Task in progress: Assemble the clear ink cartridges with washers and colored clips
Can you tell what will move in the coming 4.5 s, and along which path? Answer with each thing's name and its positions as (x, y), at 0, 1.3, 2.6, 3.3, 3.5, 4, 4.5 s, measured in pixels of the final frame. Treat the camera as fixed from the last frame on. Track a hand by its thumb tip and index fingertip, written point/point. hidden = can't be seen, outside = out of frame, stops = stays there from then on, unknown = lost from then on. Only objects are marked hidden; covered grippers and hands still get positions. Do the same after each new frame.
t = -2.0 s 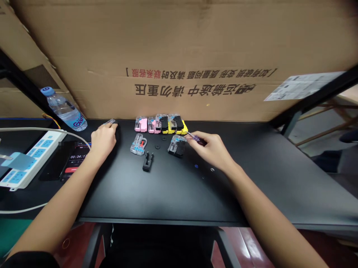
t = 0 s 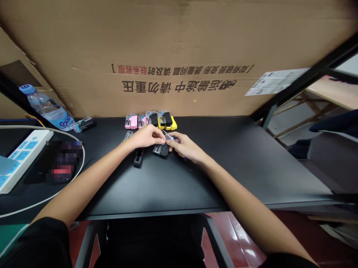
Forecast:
clear cartridge with black clip: (162, 148) (161, 148) (161, 149) (159, 138) (158, 138) (155, 139) (155, 139)
left hand: (164, 142)/(166, 143) (163, 145)/(161, 137) (164, 146)/(158, 141) (160, 140)/(151, 134) (158, 142)/(151, 137) (156, 144)/(154, 134) (156, 142)/(155, 134)
right hand: (164, 140)/(163, 138) (164, 140)/(161, 140) (164, 143)/(160, 138) (160, 142)/(158, 139) (157, 143)/(156, 138) stops

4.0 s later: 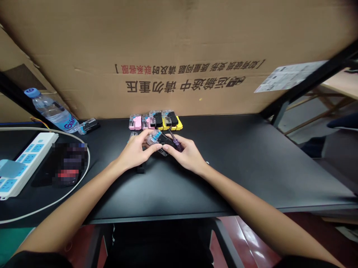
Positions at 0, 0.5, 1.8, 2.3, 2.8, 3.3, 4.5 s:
clear cartridge with black clip: (161, 141) (161, 140) (142, 120) stops
black plastic clip: (140, 169) (140, 169) (140, 169) (148, 152) (154, 149) (152, 153) (152, 155)
purple screwdriver: (176, 141) (177, 140) (193, 130) (181, 138) (182, 138) (172, 146) (170, 147)
left hand: (162, 146)/(159, 135) (162, 144)/(160, 135) (139, 138)/(134, 146) (151, 159)/(141, 163) (157, 154)/(149, 157) (157, 159)/(150, 160) (158, 158)/(151, 160)
right hand: (162, 145)/(160, 137) (161, 144)/(160, 138) (184, 130)/(182, 133) (175, 143)/(174, 142) (165, 145)/(169, 145) (159, 151)/(160, 152) (158, 153)/(162, 152)

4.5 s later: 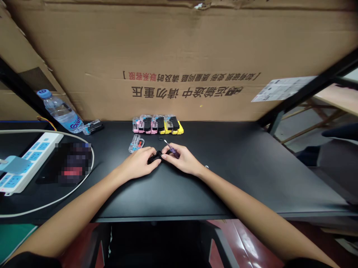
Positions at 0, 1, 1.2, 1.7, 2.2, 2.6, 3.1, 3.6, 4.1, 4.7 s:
black plastic clip: (156, 156) (157, 150) (158, 147) (154, 148) (154, 146) (156, 147) (157, 147) (159, 147) (157, 152) (154, 152)
purple screwdriver: (172, 150) (177, 149) (182, 142) (170, 148) (177, 143) (174, 143) (174, 143) (175, 142) (178, 139) (194, 131)
left hand: (160, 160)/(153, 162) (160, 150)/(160, 148) (155, 151)/(157, 143) (149, 151)/(150, 145) (151, 151)/(152, 145) (154, 151)/(154, 146) (155, 151)/(155, 146) (155, 151)/(155, 146) (155, 155)/(152, 151) (139, 142)/(137, 135)
right hand: (161, 155)/(164, 155) (163, 154)/(163, 151) (170, 140)/(164, 139) (165, 148)/(161, 147) (163, 148)/(161, 147) (160, 147)/(162, 148) (160, 147)/(163, 148) (162, 147)/(169, 142) (171, 140)/(172, 142) (194, 130)/(193, 128)

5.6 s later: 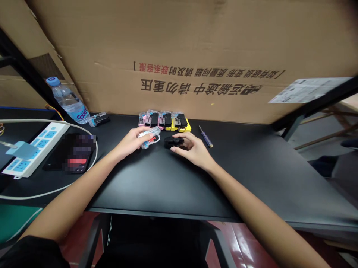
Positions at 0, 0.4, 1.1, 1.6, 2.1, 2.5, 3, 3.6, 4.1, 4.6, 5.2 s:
black plastic clip: (173, 142) (171, 142) (172, 143) (172, 146) (169, 143) (168, 143) (167, 144) (166, 145) (166, 143) (169, 135) (166, 140)
clear cartridge with red part: (150, 137) (154, 141) (160, 141) (159, 139) (158, 139) (160, 142) (160, 140) (161, 142) (160, 140) (164, 131) (157, 134)
left hand: (154, 135)/(154, 131) (156, 138)/(157, 137) (161, 141)/(159, 141) (161, 138)/(156, 143) (160, 137)/(155, 141) (163, 141)/(158, 145) (161, 139)/(156, 142) (164, 143)/(160, 145) (162, 148)/(159, 146) (163, 144)/(160, 144) (164, 147)/(162, 155)
right hand: (171, 147)/(172, 138) (171, 147)/(170, 138) (172, 144)/(171, 141) (171, 142)/(167, 144) (169, 145)/(162, 140) (169, 144)/(163, 138) (168, 146)/(162, 140) (168, 146)/(163, 145) (168, 145)/(168, 144) (171, 141)/(170, 145) (169, 144)/(166, 133)

